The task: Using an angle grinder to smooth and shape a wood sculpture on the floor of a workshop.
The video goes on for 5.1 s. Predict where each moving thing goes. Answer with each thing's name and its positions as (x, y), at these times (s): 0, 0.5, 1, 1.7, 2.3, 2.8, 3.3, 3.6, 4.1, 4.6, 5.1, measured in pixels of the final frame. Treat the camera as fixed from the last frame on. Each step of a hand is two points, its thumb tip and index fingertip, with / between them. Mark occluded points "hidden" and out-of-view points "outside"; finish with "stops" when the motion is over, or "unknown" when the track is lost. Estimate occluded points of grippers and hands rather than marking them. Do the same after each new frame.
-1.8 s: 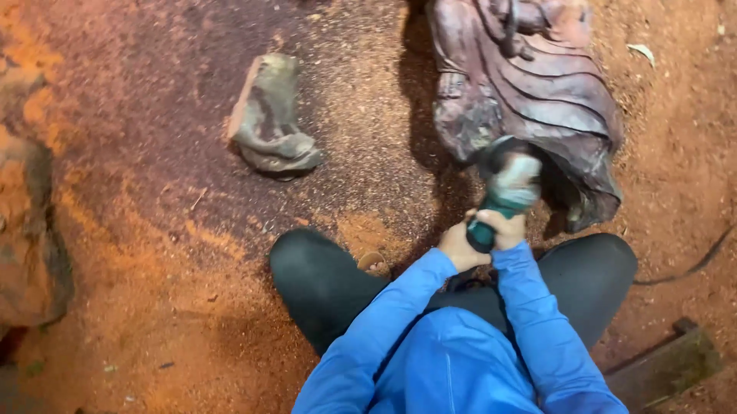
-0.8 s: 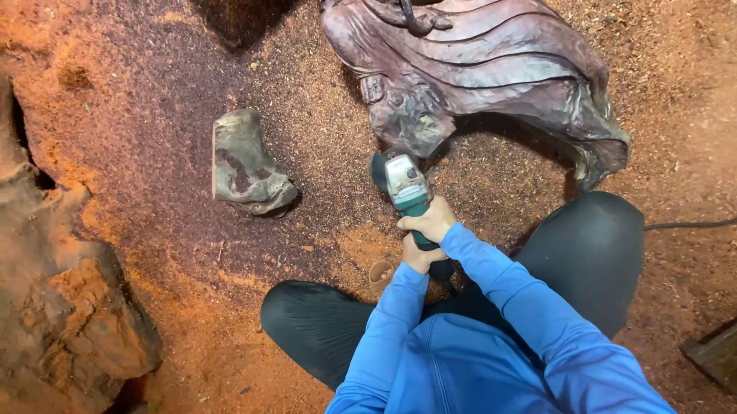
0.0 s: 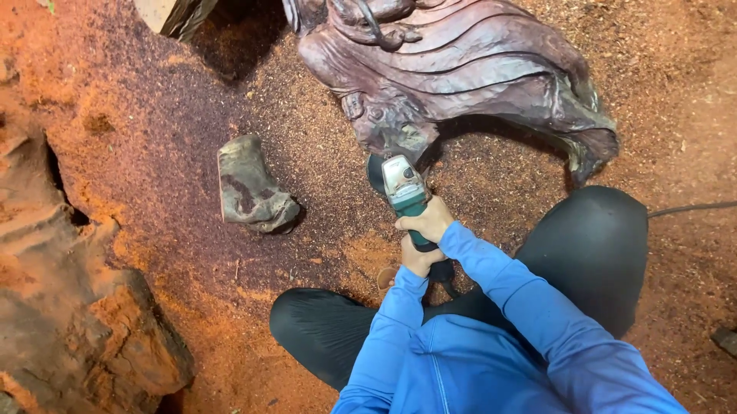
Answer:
green and silver angle grinder: (409, 201) (409, 196) (425, 186) (431, 189) (435, 168) (440, 151) (442, 150) (445, 153) (469, 162) outside outside
carved reddish wood sculpture: (438, 60) (438, 60) (438, 60) (438, 60) (438, 60) (438, 60) (438, 60) (438, 60) (438, 60) (441, 41) (437, 52)
left hand: (452, 253)/(435, 233) (456, 249)/(437, 231) (465, 241)/(448, 222) (488, 222)/(461, 210) (504, 186)/(475, 185) (508, 163)/(480, 166) (508, 157)/(482, 164) (515, 156)/(484, 162) (537, 168)/(507, 171) (581, 116)/(532, 121) (584, 129)/(536, 118)
right hand: (393, 225)/(401, 211) (395, 222)/(406, 210) (407, 209)/(420, 198) (417, 212)/(429, 202) (434, 190)/(441, 182) (445, 174)/(447, 166) (447, 174)/(452, 169) (456, 173)/(458, 170) (487, 185)/(480, 174) outside outside

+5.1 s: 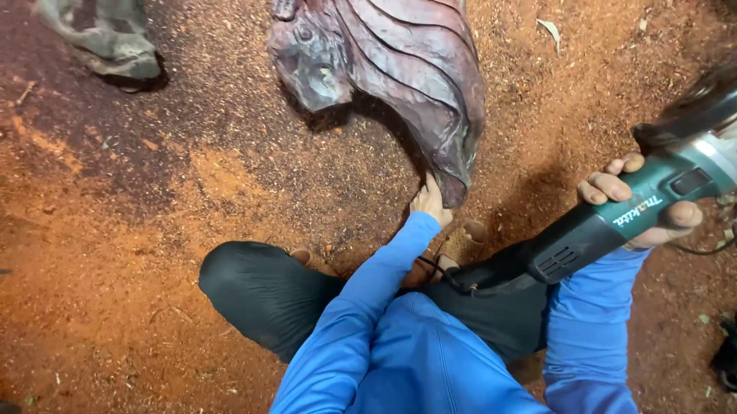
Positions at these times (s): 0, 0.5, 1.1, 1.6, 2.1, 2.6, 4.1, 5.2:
green and silver angle grinder: (651, 195) (623, 169) (597, 164) (647, 206) (645, 242) (622, 232) (398, 115) (409, 123)
carved reddish wood sculpture: (391, 46) (400, 51) (451, 11) outside outside outside outside outside
left hand: (444, 210)/(425, 173) (357, 225)/(357, 203) (255, 126)/(209, 96) (214, 97)/(231, 84) (283, 12)/outside (333, 31)/(312, 28) (408, 182)/(399, 154) (432, 190)/(422, 161)
right hand: (683, 211)/(632, 164) (650, 185)/(599, 147) (624, 162)/(576, 128) (674, 214)/(632, 163) (666, 258)/(638, 202) (640, 250)/(609, 195) (363, 135)/(384, 126) (383, 148)/(405, 131)

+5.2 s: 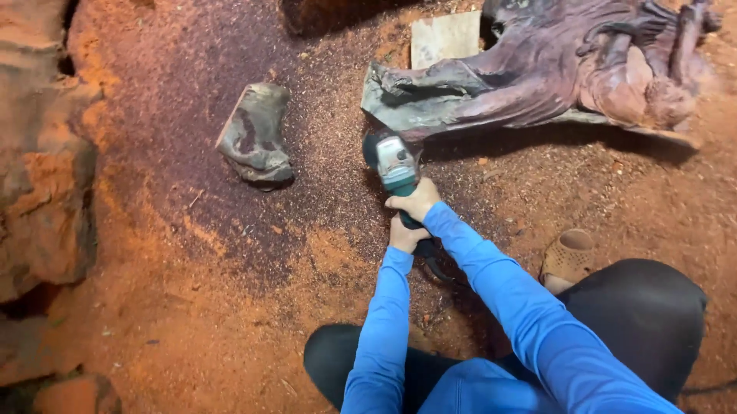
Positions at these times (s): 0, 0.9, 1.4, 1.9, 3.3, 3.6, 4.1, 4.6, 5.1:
green and silver angle grinder: (401, 183) (398, 199) (388, 204) (397, 199) (391, 205) (392, 203) (381, 200) (360, 210) (351, 195)
left hand: (436, 236)/(420, 215) (439, 248)/(424, 222) (425, 253)/(411, 228) (421, 255)/(410, 235) (438, 241)/(421, 223) (434, 238)/(419, 220) (426, 238)/(412, 219) (395, 253)/(381, 241) (383, 238)/(369, 223)
right hand: (384, 203)/(399, 188) (381, 223)/(395, 205) (368, 228)/(385, 212) (371, 218)/(388, 208) (372, 234)/(382, 219) (368, 229)/(380, 216) (359, 224)/(372, 212) (343, 234)/(353, 217) (333, 215)/(344, 205)

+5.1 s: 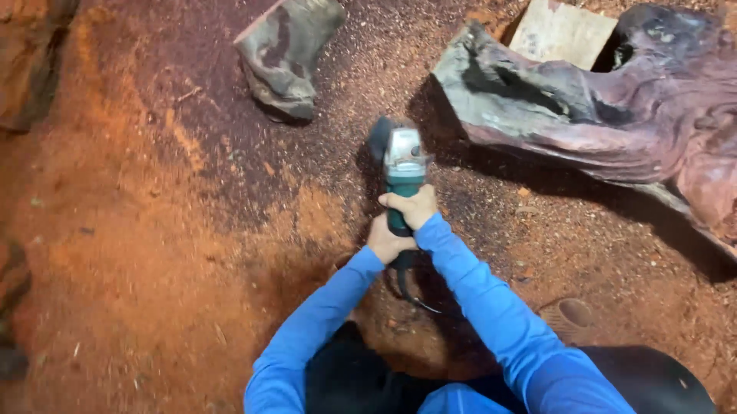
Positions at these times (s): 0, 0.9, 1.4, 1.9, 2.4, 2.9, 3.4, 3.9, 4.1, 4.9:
green and silver angle grinder: (404, 182) (395, 171) (396, 169) (393, 164) (388, 163) (383, 160) stops
left hand: (422, 243)/(410, 219) (398, 233)/(397, 212) (402, 233)/(397, 208) (399, 231)/(396, 207) (378, 222)/(376, 196) stops
right hand: (378, 198)/(392, 190) (365, 182)/(383, 180) (364, 177)/(383, 175) (362, 171)/(382, 170) (357, 166)/(378, 162) (357, 168)/(372, 164) stops

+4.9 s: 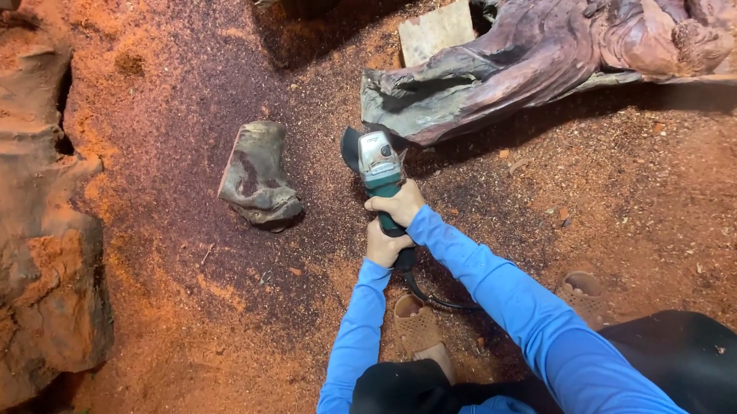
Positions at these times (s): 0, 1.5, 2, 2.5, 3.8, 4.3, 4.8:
green and silver angle grinder: (382, 184) (378, 186) (382, 184) (370, 186) (396, 183) (403, 177) (431, 182)
left hand: (419, 241)/(401, 221) (418, 243)/(402, 221) (417, 244)/(402, 222) (413, 239)/(397, 217) (427, 247)/(415, 224) (435, 238)/(422, 219) (463, 240)/(448, 221)
right hand: (364, 207)/(375, 196) (358, 209)/(371, 197) (360, 207)/(374, 196) (353, 210)/(370, 195) (373, 203)/(387, 193) (384, 195)/(396, 197) (413, 202)/(423, 192)

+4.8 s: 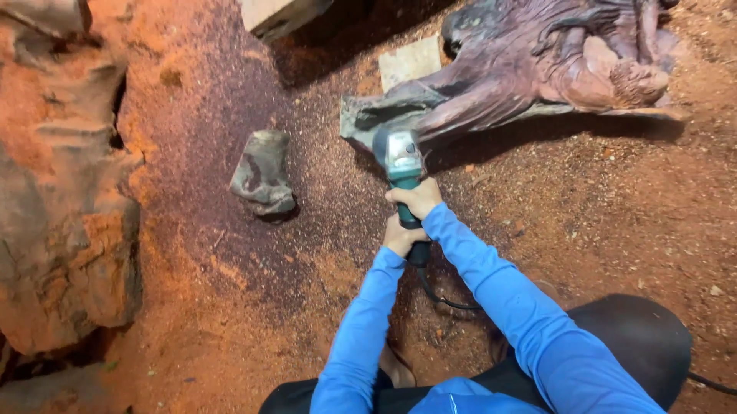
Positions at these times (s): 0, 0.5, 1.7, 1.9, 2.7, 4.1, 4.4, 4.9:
green and silver angle grinder: (405, 181) (403, 189) (438, 180) (436, 182) (401, 192) (437, 177) (446, 173) (434, 162)
left hand: (431, 236)/(421, 218) (437, 241)/(422, 219) (456, 236)/(442, 215) (455, 234)/(441, 214) (445, 231)/(426, 212) (465, 227)/(451, 204) (473, 228)/(458, 203) (478, 208)/(453, 195)
right hand: (383, 197)/(398, 189) (384, 210)/(398, 197) (409, 198)/(425, 182) (411, 201)/(427, 181) (385, 215)/(397, 198) (418, 197)/(430, 178) (420, 192)/(438, 174) (411, 182)/(425, 171)

